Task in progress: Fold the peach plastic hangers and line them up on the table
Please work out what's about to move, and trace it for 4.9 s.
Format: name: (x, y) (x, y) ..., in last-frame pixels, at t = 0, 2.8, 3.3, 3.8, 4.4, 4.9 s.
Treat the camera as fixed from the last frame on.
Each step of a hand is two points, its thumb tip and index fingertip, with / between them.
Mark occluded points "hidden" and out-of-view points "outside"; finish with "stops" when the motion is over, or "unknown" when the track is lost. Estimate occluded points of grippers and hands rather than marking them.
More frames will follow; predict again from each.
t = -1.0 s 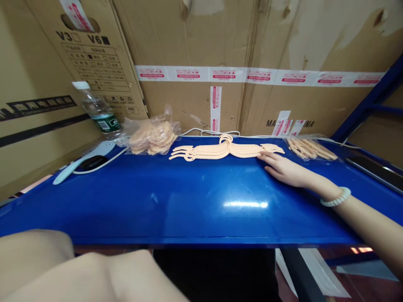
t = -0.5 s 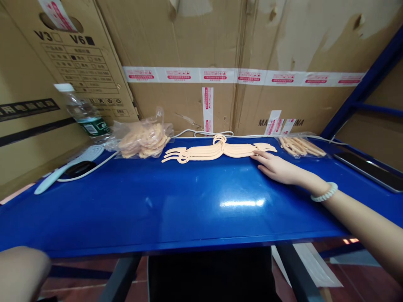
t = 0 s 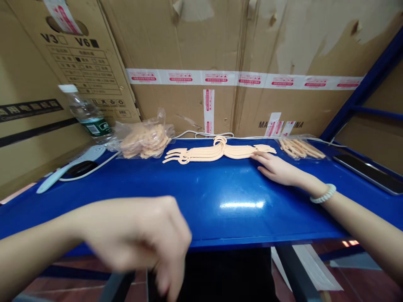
left hand: (185, 250)/(181, 261) (201, 177)/(201, 185) (201, 177)/(201, 185) (201, 178)/(201, 184) (201, 190)/(204, 193) (201, 184)/(203, 183)

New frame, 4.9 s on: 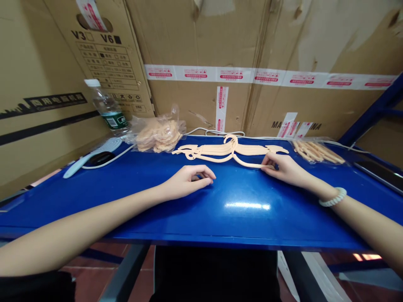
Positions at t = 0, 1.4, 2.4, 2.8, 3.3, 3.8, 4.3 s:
peach plastic folding hanger: (233, 155) (228, 155) (228, 153) (232, 166) (229, 184) (225, 184) (229, 177)
left hand: (213, 181)/(214, 181) (208, 170)/(210, 163) (207, 167)/(208, 160) (208, 167)/(204, 157) (212, 166)/(202, 151) (218, 174)/(204, 174) (222, 186)/(224, 168)
right hand: (261, 167)/(265, 168) (262, 167)/(256, 166) (262, 166)/(257, 155) (266, 161)/(260, 155) (254, 171)/(256, 166) (248, 199)/(230, 178) (249, 199)/(232, 172)

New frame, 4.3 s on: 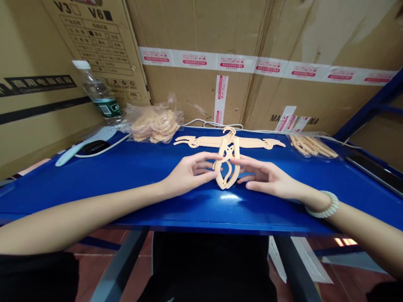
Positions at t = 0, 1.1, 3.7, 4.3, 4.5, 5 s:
left hand: (220, 175)/(222, 158) (209, 175)/(213, 168) stops
right hand: (246, 187)/(230, 162) (241, 177)/(230, 166) unknown

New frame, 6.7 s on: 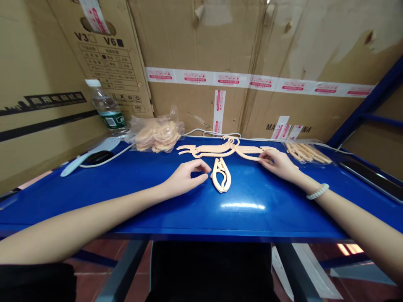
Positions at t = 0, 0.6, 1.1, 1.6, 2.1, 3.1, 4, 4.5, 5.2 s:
peach plastic folding hanger: (234, 149) (241, 137) (229, 150) (228, 152) (228, 149) (228, 179) (233, 176) stops
left hand: (208, 176)/(209, 172) (202, 161)/(199, 148) (207, 170)/(209, 159) (207, 166)/(207, 158) (207, 166)/(207, 157) (211, 170)/(198, 153) (219, 191)/(228, 170) (220, 190)/(229, 169) (217, 199)/(232, 171)
right hand: (260, 159)/(261, 161) (268, 155)/(270, 153) (261, 165)/(258, 163) (264, 161)/(258, 160) (259, 164)/(254, 152) (244, 187)/(238, 182) (244, 197)/(230, 180) (243, 197)/(231, 182) (244, 199)/(228, 175)

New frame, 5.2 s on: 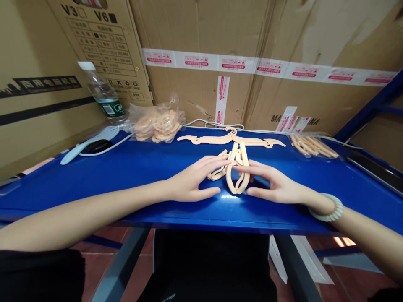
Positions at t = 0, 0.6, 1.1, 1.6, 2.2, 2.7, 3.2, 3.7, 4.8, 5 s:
peach plastic folding hanger: (237, 169) (237, 167) (234, 165) stops
left hand: (218, 191)/(235, 163) (212, 183)/(226, 182) (212, 180)/(221, 180) (211, 183)/(219, 180) (210, 179)/(220, 175) (197, 162)/(205, 160) (198, 165)/(203, 166) (195, 162)/(200, 161) (197, 161)/(201, 164) (198, 160)/(202, 163)
right hand: (246, 192)/(231, 167) (243, 181)/(235, 163) (245, 176)/(234, 164) (248, 183)/(235, 177) (247, 181)/(231, 175) (253, 173)/(240, 166) stops

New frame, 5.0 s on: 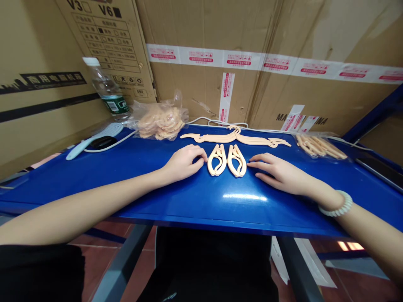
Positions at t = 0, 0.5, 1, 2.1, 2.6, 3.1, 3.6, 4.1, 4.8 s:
peach plastic folding hanger: (236, 138) (236, 138) (236, 138) (236, 138) (236, 138) (239, 140) (240, 140) (249, 126) (238, 135)
left hand: (201, 158)/(205, 162) (202, 157)/(205, 162) (203, 158)/(204, 162) (204, 159)/(191, 162) (207, 157)/(205, 157) (203, 161)/(202, 161) (206, 158)/(203, 158) (207, 154)/(207, 148) (212, 160)/(213, 142)
right hand: (257, 173)/(246, 167) (257, 173)/(245, 167) (257, 173)/(246, 167) (263, 163)/(254, 156) (265, 155)/(260, 144) (268, 153)/(262, 144) (268, 153)/(267, 154) (277, 146)/(275, 144) (276, 152)/(270, 149)

